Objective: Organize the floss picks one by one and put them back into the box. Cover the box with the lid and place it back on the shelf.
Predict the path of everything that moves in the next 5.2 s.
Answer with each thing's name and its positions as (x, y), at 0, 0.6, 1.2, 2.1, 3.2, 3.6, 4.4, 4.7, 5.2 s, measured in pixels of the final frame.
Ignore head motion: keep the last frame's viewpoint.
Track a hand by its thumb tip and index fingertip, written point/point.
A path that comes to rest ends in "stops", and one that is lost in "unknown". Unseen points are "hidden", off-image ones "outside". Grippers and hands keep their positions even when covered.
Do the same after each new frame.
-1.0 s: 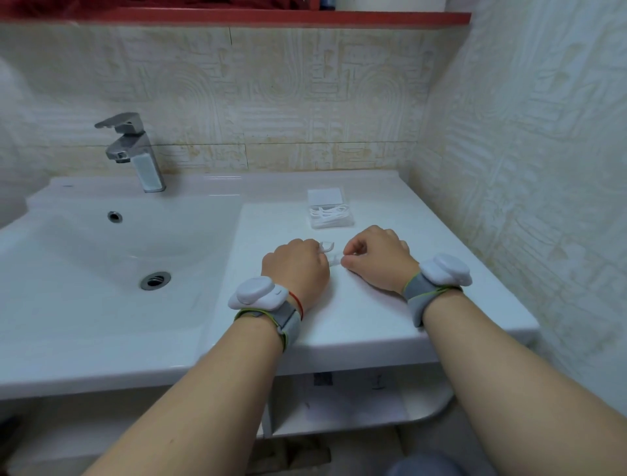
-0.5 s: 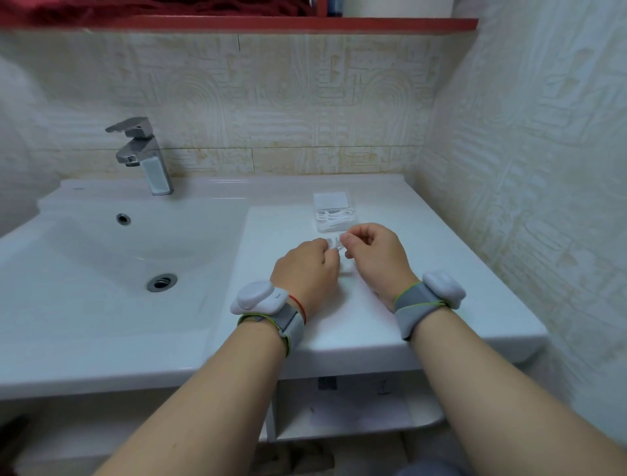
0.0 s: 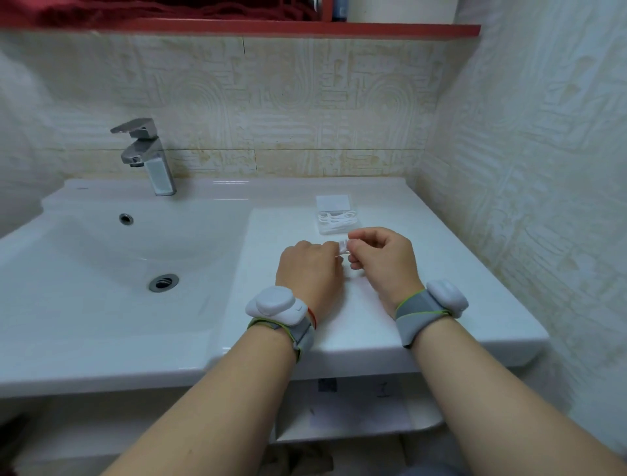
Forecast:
white floss picks: (344, 247) (342, 240) (340, 248) (340, 257) (340, 198) (340, 211) (348, 200) (351, 193) hidden
clear plastic floss pick box with hinged lid: (336, 218) (336, 218) (336, 218) (336, 218) (336, 218) (336, 218) (339, 200) (339, 194) (332, 202)
left hand: (335, 250)/(333, 251) (343, 248)/(354, 261) (346, 257)/(351, 267) (346, 257)/(351, 268) (322, 198)/(312, 188) (354, 220)/(310, 189) (351, 211)/(317, 183) (354, 191)/(339, 191) (326, 193)/(322, 194)
right hand: (349, 243)/(348, 236) (341, 233)/(335, 226) (336, 240)/(329, 238) (334, 239)/(328, 240) (349, 201)/(348, 202) (345, 206)/(342, 205) (339, 193)/(358, 190) (343, 191)/(337, 194) (339, 194)/(331, 196)

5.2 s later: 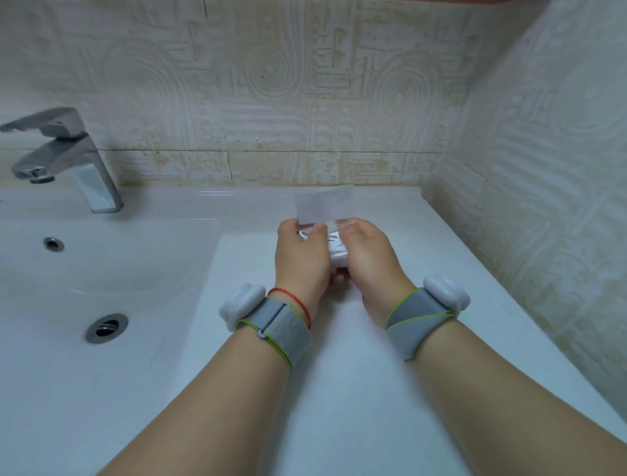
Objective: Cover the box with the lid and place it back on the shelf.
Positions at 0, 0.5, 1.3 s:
left hand: (321, 222)/(314, 221) (352, 221)/(351, 219) (320, 212)/(312, 204)
right hand: (339, 225)/(327, 226) (348, 221)/(335, 210) (340, 215)/(333, 222)

